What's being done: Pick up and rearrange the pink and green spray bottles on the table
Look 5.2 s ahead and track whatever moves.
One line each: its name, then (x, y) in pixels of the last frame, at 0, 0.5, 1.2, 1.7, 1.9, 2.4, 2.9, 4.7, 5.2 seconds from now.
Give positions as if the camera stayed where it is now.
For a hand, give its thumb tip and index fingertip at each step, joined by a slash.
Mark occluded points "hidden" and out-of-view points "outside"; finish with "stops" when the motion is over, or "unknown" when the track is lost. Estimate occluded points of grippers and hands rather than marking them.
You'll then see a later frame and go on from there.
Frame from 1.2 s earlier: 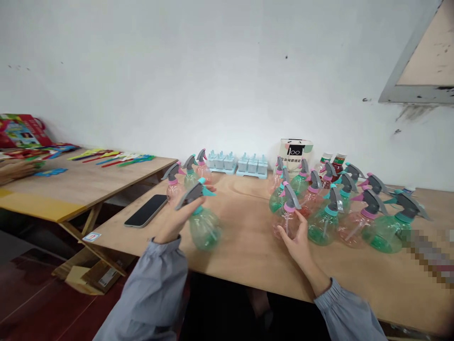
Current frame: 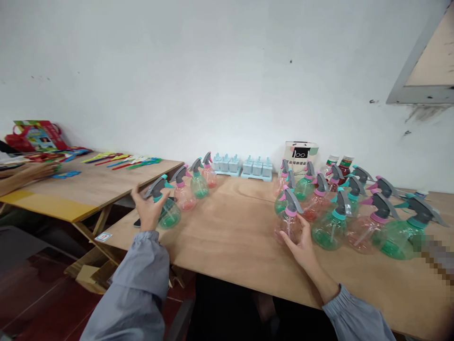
pink spray bottle: (289, 224) (271, 225) (250, 230) (255, 234) (255, 234) (253, 230) hidden (228, 179) (227, 176)
green spray bottle with teal collar: (282, 201) (282, 201) (286, 200) (284, 203) (284, 203) (283, 203) (283, 204) (276, 209) (265, 214)
left hand: (166, 192)/(142, 184) (269, 221)/(255, 189) (245, 198)/(248, 196) (251, 194)/(253, 203) (259, 197)/(259, 203) (255, 192)/(252, 200) unknown
right hand: (283, 231)/(296, 215) (258, 239)/(276, 216) (279, 206)/(294, 194) (279, 208)/(292, 195) (278, 208)/(291, 195) (278, 208)/(291, 195) (277, 208)/(290, 196) (271, 216)/(283, 201) (258, 226)/(271, 208)

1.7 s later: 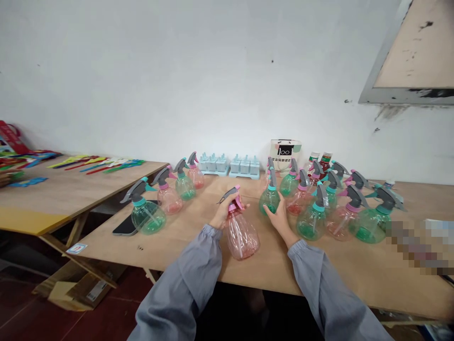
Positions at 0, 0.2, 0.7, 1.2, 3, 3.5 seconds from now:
pink spray bottle: (241, 231) (240, 231) (239, 228) hidden (215, 179) (213, 175)
green spray bottle with teal collar: (270, 199) (270, 199) (269, 199) (269, 200) (262, 206) (252, 211)
right hand: (265, 205)/(277, 191) (265, 205)/(277, 191) (265, 204)/(277, 192) (264, 205)/(276, 192) (258, 213)/(269, 197) (245, 224)/(258, 205)

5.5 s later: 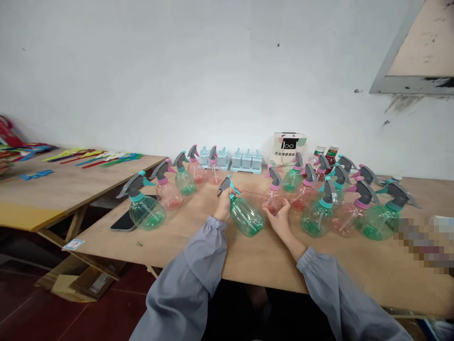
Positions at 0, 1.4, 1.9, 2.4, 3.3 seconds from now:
green spray bottle with teal collar: (245, 213) hidden (205, 184) stops
pink spray bottle: (275, 199) (270, 199) (269, 200) (265, 203) (248, 213)
right hand: (264, 207)/(282, 199) (261, 208)/(278, 199) (260, 209)/(277, 199) (254, 214)/(271, 200) unknown

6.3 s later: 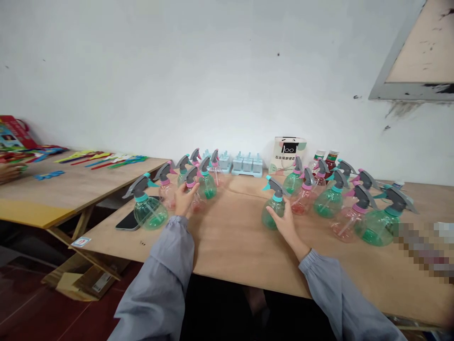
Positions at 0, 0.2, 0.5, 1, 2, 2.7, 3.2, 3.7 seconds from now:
green spray bottle with teal collar: (274, 210) (273, 211) (268, 212) (244, 217) (246, 222) (245, 223) (242, 225) (180, 218)
pink spray bottle: (303, 197) (303, 197) (303, 197) (303, 197) (278, 205) stops
left hand: (199, 184)/(196, 184) (198, 184)/(184, 178) (221, 196)/(206, 182) (249, 195)/(246, 185) (236, 198)/(237, 192) (236, 198)/(238, 193) (239, 197)/(241, 194) (185, 193)/(179, 195)
right hand: (268, 206)/(278, 197) (268, 206)/(278, 197) (265, 211)/(271, 199) (303, 195)/(325, 185) (270, 207)/(283, 193) stops

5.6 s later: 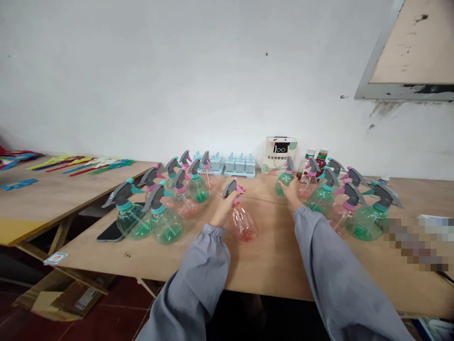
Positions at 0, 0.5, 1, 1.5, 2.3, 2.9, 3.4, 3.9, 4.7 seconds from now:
pink spray bottle: (243, 219) (243, 227) (245, 226) (243, 227) (231, 213) (228, 209) (229, 191) (230, 178) (230, 175)
green spray bottle with pink collar: (286, 181) (276, 203) (274, 205) (272, 206) (272, 207) (272, 207) (270, 208) (269, 210) (236, 218)
left hand: (242, 191)/(241, 185) (235, 197)/(238, 193) (236, 197)/(240, 190) (235, 199)/(239, 192) (233, 193)/(234, 188) (235, 206)/(217, 184) unknown
right hand: (277, 179)/(291, 173) (270, 207)/(281, 193) (268, 209)/(278, 194) (266, 211)/(276, 195) (266, 211)/(276, 195) (266, 211)/(275, 195) (265, 212)/(274, 197) (263, 213)/(273, 198) (339, 213)/(376, 208)

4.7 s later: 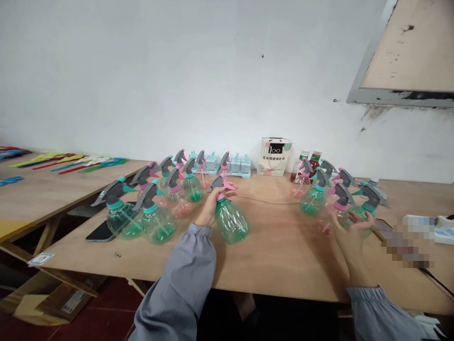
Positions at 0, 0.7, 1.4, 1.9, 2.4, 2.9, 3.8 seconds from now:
green spray bottle with pink collar: (230, 217) (231, 231) (232, 232) (230, 231) (219, 213) (217, 205) (220, 187)
pink spray bottle: (331, 217) (271, 204) (269, 207) (268, 208) stops
left hand: (226, 186)/(232, 184) (225, 202)/(232, 196) (224, 203)/(229, 200) (223, 202)/(228, 195) (222, 195)/(224, 189) (225, 197)/(218, 195) (242, 195)/(225, 179)
right hand: (331, 212)/(366, 207) (266, 203)/(274, 192) (268, 207)/(273, 195) (267, 208)/(272, 196) (266, 208)/(271, 196) (265, 208)/(270, 196) (262, 210)/(270, 197)

